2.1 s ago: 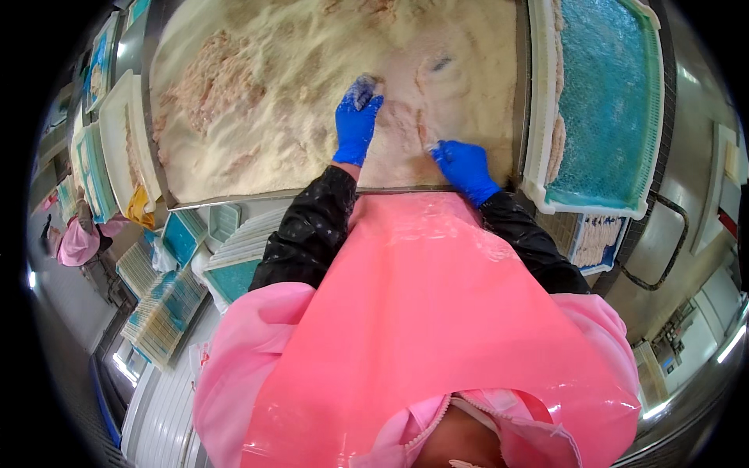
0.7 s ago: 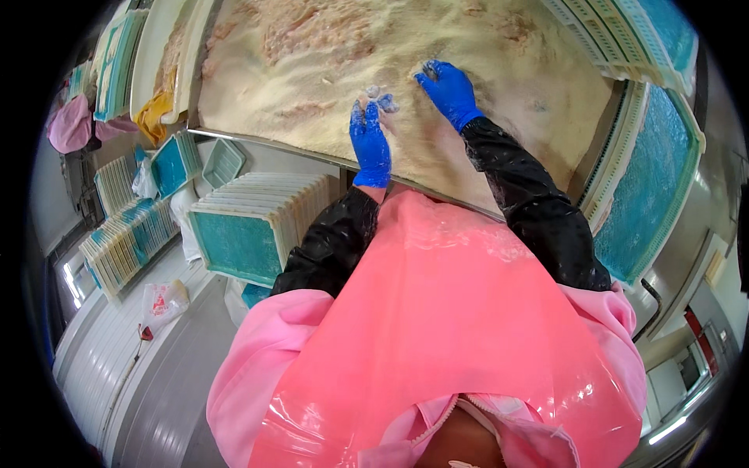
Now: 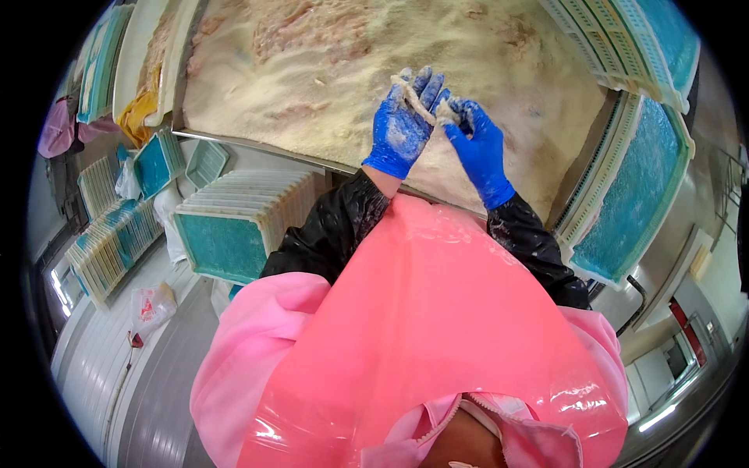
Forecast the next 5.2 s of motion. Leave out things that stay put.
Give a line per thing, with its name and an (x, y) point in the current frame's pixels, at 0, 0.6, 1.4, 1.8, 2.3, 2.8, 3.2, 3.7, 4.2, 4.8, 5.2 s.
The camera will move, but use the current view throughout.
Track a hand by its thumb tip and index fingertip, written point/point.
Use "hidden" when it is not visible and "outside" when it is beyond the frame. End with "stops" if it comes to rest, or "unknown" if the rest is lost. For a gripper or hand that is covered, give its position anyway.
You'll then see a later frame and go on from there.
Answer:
flour-coated meat strip: (413, 99) (478, 121) (585, 166) (626, 189) (622, 163) hidden hidden hidden hidden hidden hidden
left hand: (395, 85)/(409, 68) (476, 102)/(467, 72) (582, 168)/(580, 129) (626, 195)/(626, 162) (590, 156)/(581, 123) (463, 170)/(480, 145) (433, 134)/(457, 121) (441, 132)/(463, 122) (442, 131)/(465, 121) (445, 131)/(462, 117) (481, 99)/(484, 91)
right hand: (446, 121)/(450, 104) (484, 141)/(489, 140) (603, 199)/(593, 149) (623, 215)/(627, 181) (635, 171)/(632, 148) (564, 147)/(573, 132) (514, 96)/(516, 87) (535, 48)/(537, 47) (538, 41)/(539, 44) (497, 137)/(503, 125) (497, 128)/(503, 117)

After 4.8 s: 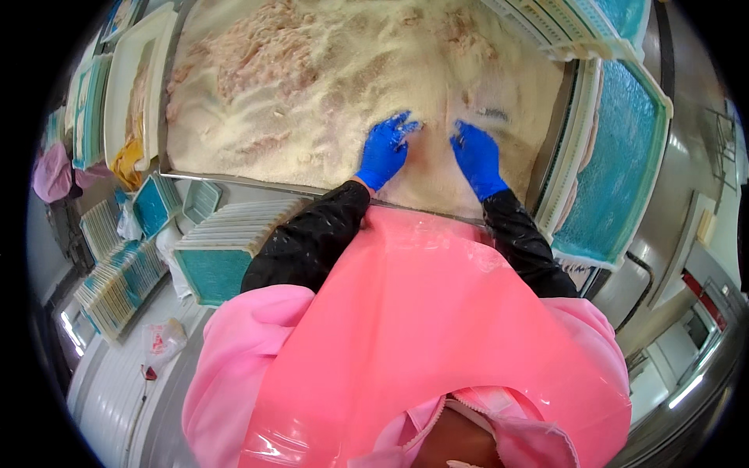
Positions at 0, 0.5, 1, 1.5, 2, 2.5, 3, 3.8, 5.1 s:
flour-coated meat strip: hidden hidden hidden hidden (426, 114) (451, 127) (506, 155) (575, 200) hidden
left hand: (402, 140)/(416, 124) (432, 102)/(435, 94) (400, 109)/(420, 110) (417, 132)/(429, 120) (420, 105)/(433, 95) (441, 105)/(456, 89) (490, 140)/(489, 115) (590, 186)/(584, 147) (408, 116)/(410, 111)
right hand: (454, 137)/(458, 124) (454, 128)/(459, 116) (459, 112)/(473, 99) (477, 154)/(483, 147) (472, 154)/(478, 142) (461, 164)/(468, 148) (503, 174)/(512, 128) (600, 204)/(588, 172) (487, 42)/(490, 38)

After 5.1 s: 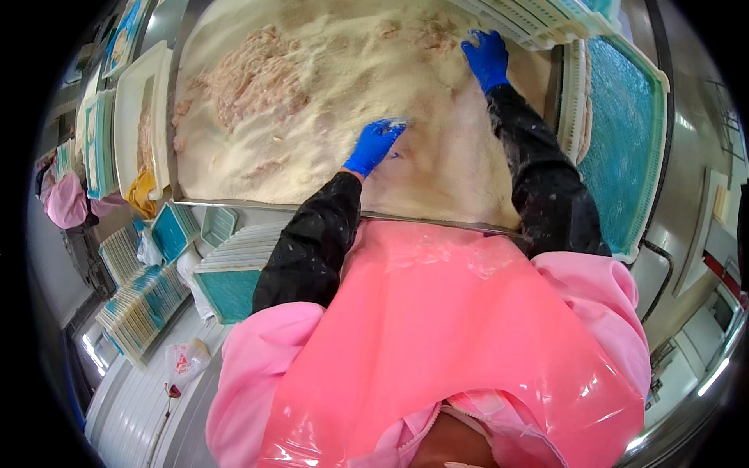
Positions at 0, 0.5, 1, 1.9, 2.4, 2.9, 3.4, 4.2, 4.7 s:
flour-coated meat strip: hidden hidden hidden hidden (591, 186) (575, 212) (579, 198) stops
left hand: (402, 128)/(405, 123) (405, 125)/(413, 125) (388, 109)/(384, 95) (408, 118)/(438, 126) (402, 117)/(423, 127) (401, 118)/(421, 127) (387, 136)/(395, 135) (398, 129)/(406, 137) (393, 131)/(402, 133)
right hand: (470, 43)/(473, 39) (459, 69)/(464, 62) (454, 141)/(460, 125) (453, 140)/(453, 132) (588, 201)/(592, 190) (580, 212)/(580, 202) (475, 141)/(484, 122) (453, 40)/(455, 31) (443, 148)/(438, 136)

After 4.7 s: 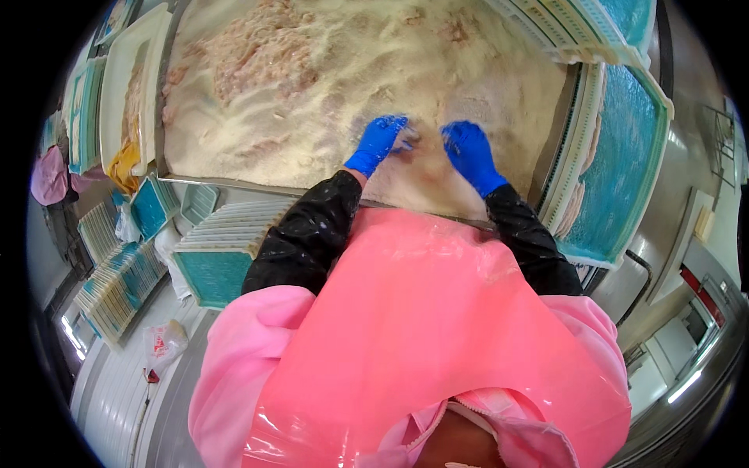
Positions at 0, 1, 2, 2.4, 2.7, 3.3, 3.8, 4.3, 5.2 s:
flour-coated meat strip: hidden hidden (387, 122) (392, 111) (385, 107) (392, 126) (417, 128) (491, 142) (603, 178)
left hand: (401, 120)/(408, 122) (405, 108)/(440, 113) (381, 113)/(395, 107) (382, 104)/(397, 101) (376, 94)/(392, 87) (381, 107)/(401, 94) (400, 103)/(413, 86) (452, 131)/(464, 117) (568, 167)/(559, 130)
right hand: (450, 142)/(446, 130) (441, 130)/(455, 115) (474, 111)/(474, 100) (452, 80)/(447, 78) (485, 75)/(488, 72) (492, 86)/(495, 80) (438, 156)/(439, 143) (475, 159)/(476, 112) (614, 186)/(613, 159)

